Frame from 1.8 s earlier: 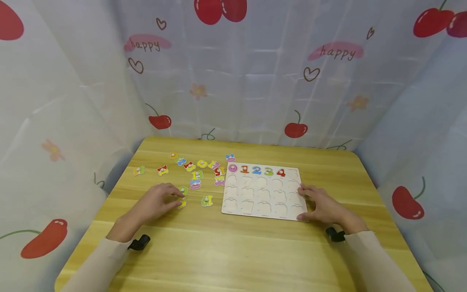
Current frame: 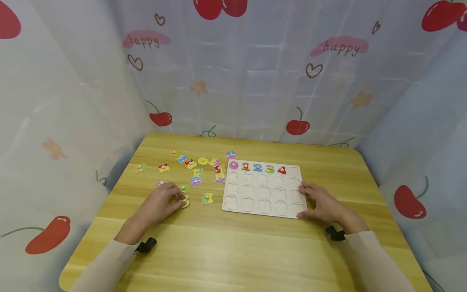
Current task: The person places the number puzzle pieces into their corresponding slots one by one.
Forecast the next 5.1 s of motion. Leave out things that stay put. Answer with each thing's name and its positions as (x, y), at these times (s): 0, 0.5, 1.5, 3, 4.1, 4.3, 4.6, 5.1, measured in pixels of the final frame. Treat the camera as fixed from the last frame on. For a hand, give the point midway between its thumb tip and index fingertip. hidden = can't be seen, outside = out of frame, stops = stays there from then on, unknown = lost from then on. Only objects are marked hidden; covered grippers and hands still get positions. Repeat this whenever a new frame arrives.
yellow number 5 puzzle piece: (185, 203) (223, 187) (291, 172) stops
left hand: (187, 202) (226, 185) (292, 171) (293, 167) (242, 169) (225, 169) (203, 167) (177, 155)

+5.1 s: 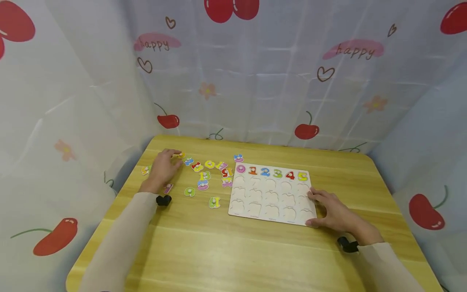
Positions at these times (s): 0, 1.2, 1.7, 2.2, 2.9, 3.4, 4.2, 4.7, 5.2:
orange number 6 puzzle piece: (182, 156) (180, 160) (180, 159) (196, 163) (228, 176) (238, 182) stops
left hand: (184, 157) (180, 160) (181, 158) (197, 161) (230, 175) (241, 179) (245, 181) (232, 177) (195, 179)

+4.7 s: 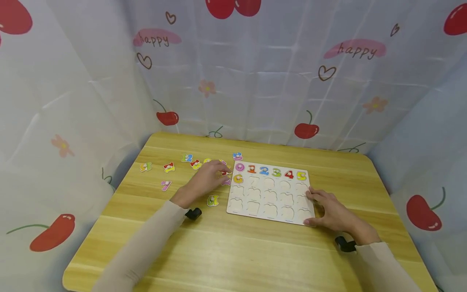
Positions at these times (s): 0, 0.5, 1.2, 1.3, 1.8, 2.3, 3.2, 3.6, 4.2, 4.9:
pink number 7 puzzle piece: (166, 186) (166, 186) (167, 185) (167, 185) (167, 185) (195, 177) (255, 181) stops
left hand: (231, 176) (194, 177) (171, 184) (172, 184) (174, 183) (199, 177) (260, 180) (262, 180) (260, 181) (239, 165)

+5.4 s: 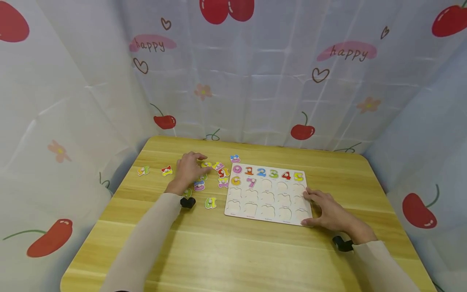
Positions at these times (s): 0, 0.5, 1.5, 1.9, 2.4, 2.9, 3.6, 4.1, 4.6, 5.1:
yellow number 8 puzzle piece: (207, 165) (208, 166) (233, 167) (254, 177) (266, 185) stops
left hand: (211, 163) (209, 164) (234, 166) (255, 176) (268, 182) (271, 183) (271, 183) (265, 181) (239, 179) (209, 184)

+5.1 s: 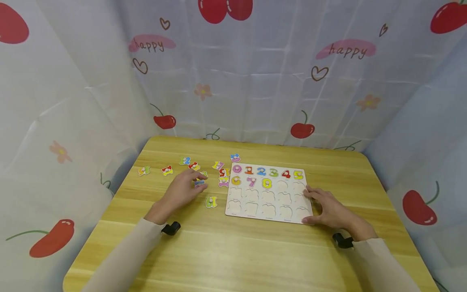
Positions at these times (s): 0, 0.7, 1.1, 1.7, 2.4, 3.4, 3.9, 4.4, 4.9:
green number 9 puzzle piece: (187, 192) (188, 191) (188, 192) (202, 184) (245, 181) (283, 185) stops
left hand: (209, 183) (190, 191) (189, 191) (204, 185) (246, 181) (285, 183) (287, 185) (280, 182) (251, 178)

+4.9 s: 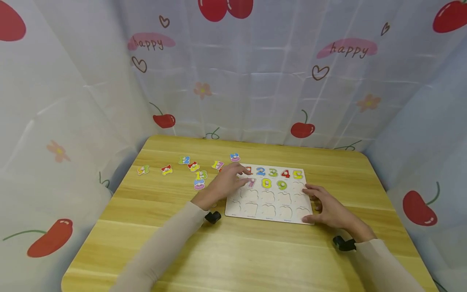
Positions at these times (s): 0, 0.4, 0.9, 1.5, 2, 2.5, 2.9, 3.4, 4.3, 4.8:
blue and pink number 10 puzzle piece: (199, 184) (199, 184) (199, 184) (201, 185) (202, 184) (213, 180) (232, 179) (262, 180) (298, 187) (300, 186)
left hand: (251, 178) (221, 176) (198, 180) (201, 184) (203, 184) (217, 179) (236, 179) (266, 180) (302, 188) (303, 187)

